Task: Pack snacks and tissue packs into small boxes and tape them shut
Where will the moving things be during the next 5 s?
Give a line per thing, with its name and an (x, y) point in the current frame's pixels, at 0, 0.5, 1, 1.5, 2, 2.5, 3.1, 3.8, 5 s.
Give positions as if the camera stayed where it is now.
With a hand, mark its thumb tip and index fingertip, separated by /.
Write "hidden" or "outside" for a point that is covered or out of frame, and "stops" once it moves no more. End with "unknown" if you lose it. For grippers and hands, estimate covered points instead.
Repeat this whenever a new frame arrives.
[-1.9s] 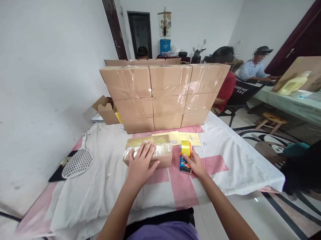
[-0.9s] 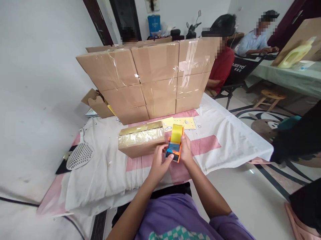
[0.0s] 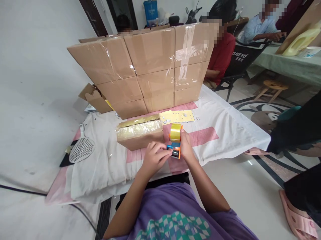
orange and blue tape dispenser with yellow roll: (175, 141) (174, 142) (176, 141) (173, 144) (173, 143) (179, 134) (179, 133) (171, 139) (171, 140)
strip of clear tape: hidden hidden hidden hidden hidden (172, 161) (172, 165) (169, 170) (169, 167)
left hand: (169, 153)/(171, 152) (167, 159)/(169, 159) (168, 159)/(165, 154) (167, 153)/(171, 151) (171, 160)/(172, 161) (174, 169)/(174, 169) (171, 175)/(173, 176) (169, 175)/(171, 174) (169, 168)/(170, 165)
right hand: (183, 127)/(175, 133) (180, 131)/(174, 136) (184, 132)/(176, 132) (176, 142)/(170, 141) (180, 143)/(176, 147) (190, 124)/(179, 128) (189, 126)/(184, 135) (174, 130)/(172, 126) (171, 132)/(170, 132)

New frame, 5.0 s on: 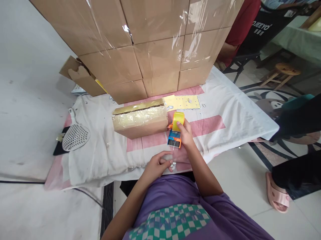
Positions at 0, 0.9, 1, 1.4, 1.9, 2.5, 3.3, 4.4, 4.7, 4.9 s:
strip of clear tape: (173, 157) (170, 158) (167, 157) (165, 152) (166, 150) (165, 148) (168, 148) (170, 146) stops
left hand: (174, 159)/(173, 154) (176, 168)/(172, 168) (170, 164)/(165, 162) (170, 154)/(168, 148) (173, 150)/(173, 151) (172, 148)/(172, 150) (172, 147)/(171, 150) (173, 144)/(172, 151) (175, 147)/(173, 150) (176, 147)/(173, 149)
right hand: (177, 121)/(175, 120) (184, 126)/(180, 121) (184, 126)/(181, 122) (186, 125)/(182, 123) (184, 125)/(181, 123) (185, 123)/(181, 123) (184, 119)/(179, 122) stops

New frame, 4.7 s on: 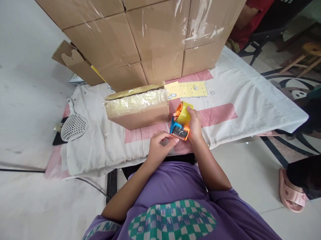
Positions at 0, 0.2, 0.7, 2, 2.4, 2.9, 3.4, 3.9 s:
orange and blue tape dispenser with yellow roll: (182, 121) (182, 121) (183, 121) (195, 111) (196, 108) stops
strip of clear tape: (173, 140) (174, 139) (174, 139) (156, 135) (148, 137) (119, 120) (92, 100) (118, 102)
left hand: (177, 138)/(175, 141) (178, 138)/(175, 141) (178, 137)/(175, 140) (157, 133)/(158, 133) (146, 127)/(149, 125) (125, 131)/(120, 110) (93, 123)/(81, 112) (132, 119)/(132, 107)
right hand: (188, 104)/(182, 110) (188, 104)/(182, 110) (189, 104)/(183, 110) (195, 100)/(197, 101) (154, 125)/(157, 124) (112, 105)/(116, 111) (99, 79)/(110, 86) (125, 98)/(129, 97)

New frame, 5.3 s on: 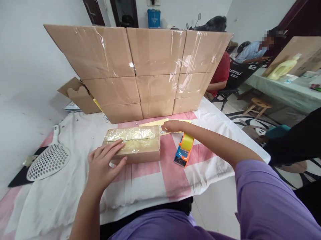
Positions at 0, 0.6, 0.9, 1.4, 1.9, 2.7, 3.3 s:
small cardboard box with yellowish taped top: (132, 144) (131, 144) (125, 146) stops
small white label sticker: hidden (162, 138) (155, 146) (154, 145) hidden hidden hidden
left hand: (124, 155)/(124, 145) (121, 156)/(122, 145) (115, 159)/(115, 146) (117, 159)/(116, 147) (119, 158)/(118, 146) stops
right hand: (168, 132)/(165, 133) (162, 139)/(166, 139) (155, 145)/(158, 144) (152, 142)/(154, 143) (154, 150)/(151, 144) (153, 151)/(148, 139) (151, 157)/(147, 143)

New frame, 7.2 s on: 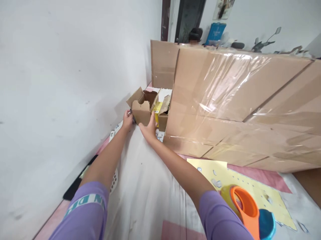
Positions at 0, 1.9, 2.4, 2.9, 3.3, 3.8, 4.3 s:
orange and blue tape dispenser with yellow roll: (248, 213) (248, 213) (248, 213) (225, 195) (275, 231) outside outside
small brown cardboard box with notched flaps: (143, 109) hidden hidden outside outside outside outside
right hand: (141, 124)/(152, 111) outside outside (245, 236)/(243, 224) outside outside outside/(247, 228)

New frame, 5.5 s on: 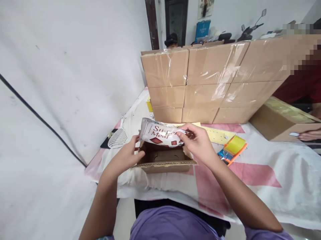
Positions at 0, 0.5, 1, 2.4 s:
small brown cardboard box with notched flaps: (165, 158) (161, 154) (162, 150) (164, 155)
white and brown snack packet: (163, 133) (153, 152) (160, 156) (160, 156)
left hand: (143, 151)/(142, 137) (138, 146)/(139, 138) (139, 148)/(138, 139) (136, 187)/(141, 154)
right hand: (178, 132)/(181, 136) (166, 149)/(167, 153) (175, 150)/(179, 157) (199, 161)/(180, 149)

